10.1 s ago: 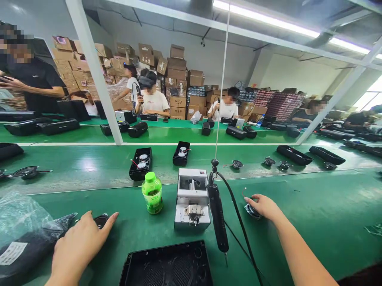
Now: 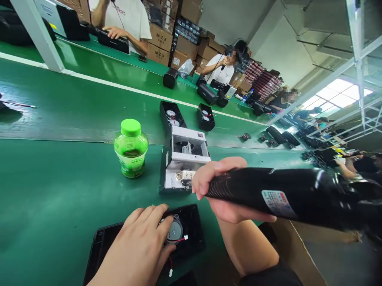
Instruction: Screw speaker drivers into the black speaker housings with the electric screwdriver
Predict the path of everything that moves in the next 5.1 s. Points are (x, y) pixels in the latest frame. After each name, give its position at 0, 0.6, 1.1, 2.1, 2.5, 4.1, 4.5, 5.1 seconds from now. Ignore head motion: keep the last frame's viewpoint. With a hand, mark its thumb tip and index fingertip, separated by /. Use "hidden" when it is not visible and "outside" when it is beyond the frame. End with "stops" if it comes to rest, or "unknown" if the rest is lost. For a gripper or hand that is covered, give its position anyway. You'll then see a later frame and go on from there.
black electric screwdriver: (266, 193) (275, 185) (276, 171) (254, 161) (247, 155) (230, 180) (232, 189) (234, 203)
right hand: (275, 215)/(216, 166) (294, 210)/(223, 168) (296, 171)/(237, 148) (268, 162)/(217, 146) (261, 155)/(218, 137) (251, 184)/(208, 174) unknown

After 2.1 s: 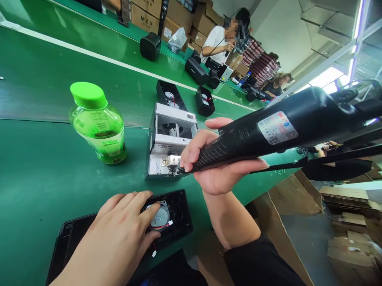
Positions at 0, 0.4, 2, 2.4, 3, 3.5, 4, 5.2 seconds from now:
black electric screwdriver: (254, 137) (244, 131) (220, 163) (222, 175) (224, 190) (300, 193) (244, 149) (263, 185)
right hand: (272, 138)/(207, 124) (261, 132)/(209, 113) (245, 168)/(195, 158) unknown

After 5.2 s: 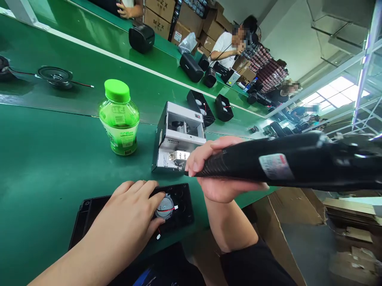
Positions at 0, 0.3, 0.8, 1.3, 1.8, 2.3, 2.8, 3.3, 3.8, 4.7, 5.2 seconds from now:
black electric screwdriver: (260, 163) (275, 162) (252, 135) (284, 214) (253, 210) (255, 234) (258, 263) (291, 148) (251, 134) (202, 186) (194, 192)
left hand: (151, 213)/(161, 201) (152, 214)/(162, 200) (151, 212)/(161, 200) (150, 213)/(161, 202) (148, 214)/(160, 202) (150, 217)/(161, 204) (152, 217)/(161, 203) (151, 216)/(160, 206) (152, 235)/(165, 225) (168, 249)/(166, 224) (157, 245)/(159, 230)
right hand: (285, 194)/(213, 149) (304, 191)/(231, 139) (281, 151)/(219, 119) (362, 233)/(264, 183) (293, 230)/(225, 192) unknown

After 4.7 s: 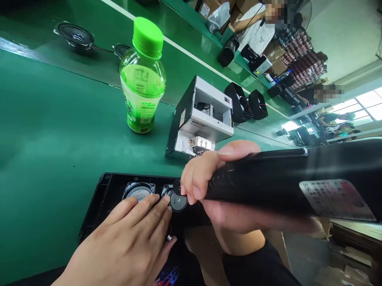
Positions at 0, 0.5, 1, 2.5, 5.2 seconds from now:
black electric screwdriver: hidden (244, 187) (225, 190) (374, 138) hidden
left hand: (177, 236)/(175, 210) (168, 230)/(168, 215) (135, 203)/(150, 187) (132, 199)/(145, 183) (144, 224)/(164, 233)

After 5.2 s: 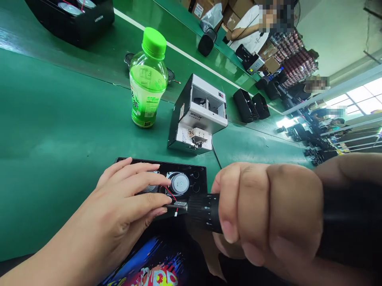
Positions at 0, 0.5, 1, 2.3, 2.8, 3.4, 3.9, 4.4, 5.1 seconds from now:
black electric screwdriver: hidden hidden hidden hidden hidden outside (310, 92) (270, 126) (240, 132)
left hand: (153, 198)/(170, 205) (145, 207)/(166, 211) (146, 202)/(160, 171) (145, 186)/(152, 175) (128, 190)/(150, 174) (133, 186)/(144, 172) (136, 189)/(143, 172) (140, 186)/(146, 177) (141, 187)/(148, 179)

